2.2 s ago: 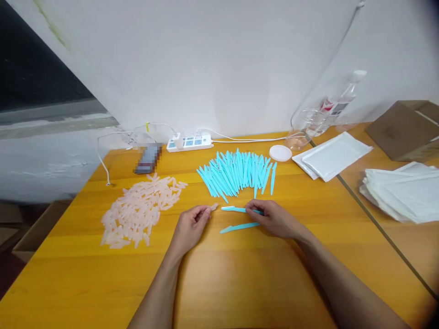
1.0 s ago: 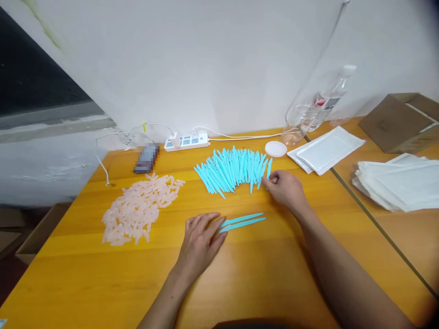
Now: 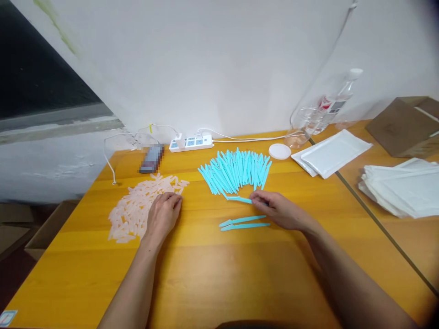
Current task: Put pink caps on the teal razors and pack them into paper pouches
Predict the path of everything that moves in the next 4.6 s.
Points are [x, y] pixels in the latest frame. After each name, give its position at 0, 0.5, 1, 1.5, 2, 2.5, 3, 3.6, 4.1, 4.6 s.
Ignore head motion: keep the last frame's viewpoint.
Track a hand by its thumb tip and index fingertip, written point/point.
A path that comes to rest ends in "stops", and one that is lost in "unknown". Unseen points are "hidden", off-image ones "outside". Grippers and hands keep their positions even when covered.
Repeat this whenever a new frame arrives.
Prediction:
teal razor: [246, 200] [243, 208] [242, 211] [240, 214] [244, 220] stops
teal razor: hidden hidden hidden hidden [267, 177] [267, 172] [272, 175] [255, 196] [243, 209] [253, 242]
translucent pink cap: hidden [187, 197] [190, 204] [221, 216] [226, 223] stops
translucent pink cap: hidden hidden [185, 196] [185, 196] [185, 196] [185, 196] [189, 195] [211, 204] [222, 209] [236, 243]
left hand: [181, 200]/[184, 200] [184, 204]/[185, 203] [189, 208]/[190, 209] [216, 218]/[217, 221] [229, 239]/[232, 230] [181, 203]/[182, 202] [190, 200]/[187, 194] [206, 203]/[205, 200] [221, 205]/[219, 211] [235, 246]/[240, 240]
right hand: [254, 202]/[254, 207] [247, 207]/[250, 214] [246, 210]/[249, 217] [245, 213]/[245, 219] [261, 202]/[267, 212] [269, 175]/[273, 180] [272, 171]/[277, 175] [262, 198]/[260, 203] [247, 208]/[247, 215] [261, 202]/[263, 209]

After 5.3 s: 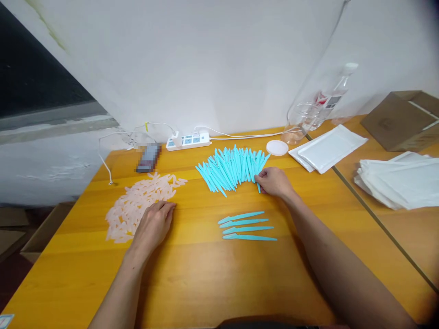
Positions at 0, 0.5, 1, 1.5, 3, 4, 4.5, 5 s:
teal razor: [259, 181] [249, 192] [244, 204] [243, 203] [249, 242] stops
teal razor: hidden hidden hidden hidden [265, 163] [251, 200] [247, 205] [245, 206]
translucent pink cap: [172, 205] [178, 210] [212, 205] [219, 205] [228, 241] stops
translucent pink cap: hidden hidden hidden hidden [153, 220] [207, 207] [222, 203] [226, 208]
left hand: [172, 210]/[177, 207] [178, 214]/[181, 210] [208, 204]/[207, 201] [215, 206]/[213, 206] [152, 225]/[152, 222] [208, 204]/[206, 201] [220, 206]/[217, 205] [222, 210]/[220, 209]
right hand: [257, 177]/[259, 184] [258, 195]/[259, 198] [252, 204]/[253, 208] [252, 204]/[253, 209] [257, 168]/[261, 172] [251, 202]/[254, 206] [248, 205]/[263, 212] unknown

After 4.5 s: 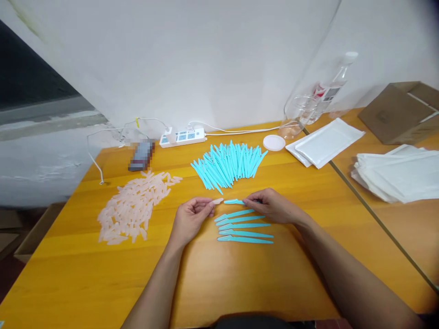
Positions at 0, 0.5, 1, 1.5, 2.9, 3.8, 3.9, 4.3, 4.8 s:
teal razor: [243, 202] [241, 204] [239, 212] [246, 245] stops
teal razor: hidden hidden hidden hidden [241, 196] [234, 207] [234, 207] [231, 215] [246, 250]
translucent pink cap: [217, 201] [221, 206] [226, 213] [226, 245] stops
translucent pink cap: hidden hidden hidden hidden [149, 229] [212, 211] [205, 211] [213, 220] [225, 252]
left hand: [215, 204]/[213, 203] [218, 208]/[216, 207] [228, 219]/[228, 212] [217, 245]/[219, 233] [145, 235]/[147, 233] [205, 213]/[207, 218] [200, 214]/[201, 219] [217, 227]/[220, 218] [204, 245]/[206, 230]

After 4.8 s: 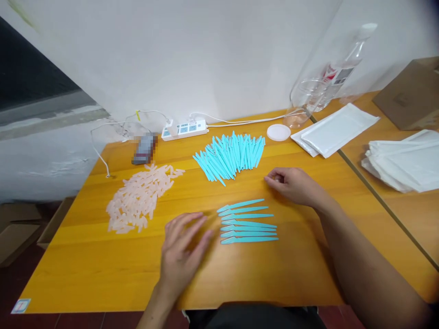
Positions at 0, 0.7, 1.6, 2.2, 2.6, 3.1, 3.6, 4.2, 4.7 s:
teal razor: hidden [259, 152] [251, 187] [250, 191] [247, 193] [252, 230] [247, 248] stops
translucent pink cap: hidden hidden [158, 196] [221, 190] [224, 196] [234, 232] [227, 248] stops
left hand: [206, 234]/[208, 220] [160, 216]/[161, 213] [164, 200]/[163, 193] [219, 192]/[219, 194] [220, 196]/[220, 200] [231, 238]/[239, 229] [209, 238]/[220, 227] [154, 220]/[157, 214] [156, 213]/[158, 209]
right hand: [266, 180]/[270, 185] [259, 153]/[262, 159] [253, 188]/[251, 191] [252, 193]/[250, 197] [252, 196]/[250, 200] [261, 232]/[259, 236] [276, 224]/[268, 218] [255, 150]/[261, 155] [250, 157]/[255, 159]

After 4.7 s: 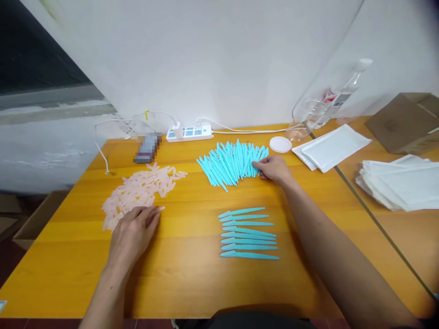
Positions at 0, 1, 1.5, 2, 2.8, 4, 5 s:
teal razor: [261, 162] [260, 166] [242, 196] [239, 204] [256, 256] [251, 261] [251, 261]
translucent pink cap: [160, 209] [193, 198] [212, 192] [222, 204] [235, 264] [228, 261] [228, 261]
left hand: [157, 214]/[157, 210] [199, 199]/[196, 196] [208, 193]/[209, 195] [225, 209]/[227, 204] [236, 270]/[247, 259] [213, 241]/[233, 237] [243, 273]/[244, 222]
right hand: [253, 165]/[257, 167] [264, 174]/[266, 177] [252, 198]/[243, 194] [252, 206]/[243, 198] [259, 224]/[253, 223] [261, 236]/[251, 193] [293, 194]/[300, 174]

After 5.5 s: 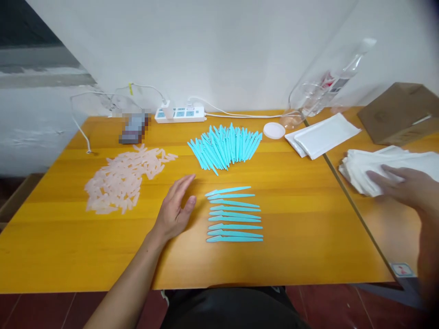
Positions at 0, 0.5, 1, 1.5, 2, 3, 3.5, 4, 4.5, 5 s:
teal razor: [235, 203] [235, 203] [235, 203] [235, 203] [235, 203] [235, 203] [235, 203] [230, 186] [226, 167] [252, 180]
teal razor: [231, 196] [231, 196] [231, 196] [231, 196] [231, 196] [215, 163] [235, 177] hidden hidden hidden
teal razor: [228, 190] [228, 190] [235, 187] [240, 185] [232, 173] hidden hidden hidden hidden hidden
translucent pink cap: [213, 197] [213, 197] [213, 197] [213, 197] [213, 197] [196, 155] hidden hidden hidden hidden
white paper pouch: [367, 175] [360, 181] [294, 186] [294, 182] [282, 177] [287, 179] stops
left hand: [194, 197]/[196, 177] [258, 204]/[251, 181] [259, 178]/[254, 172] [237, 182]/[241, 183] [224, 171]/[226, 168] [208, 162]/[205, 153] [228, 176]/[230, 176] unknown

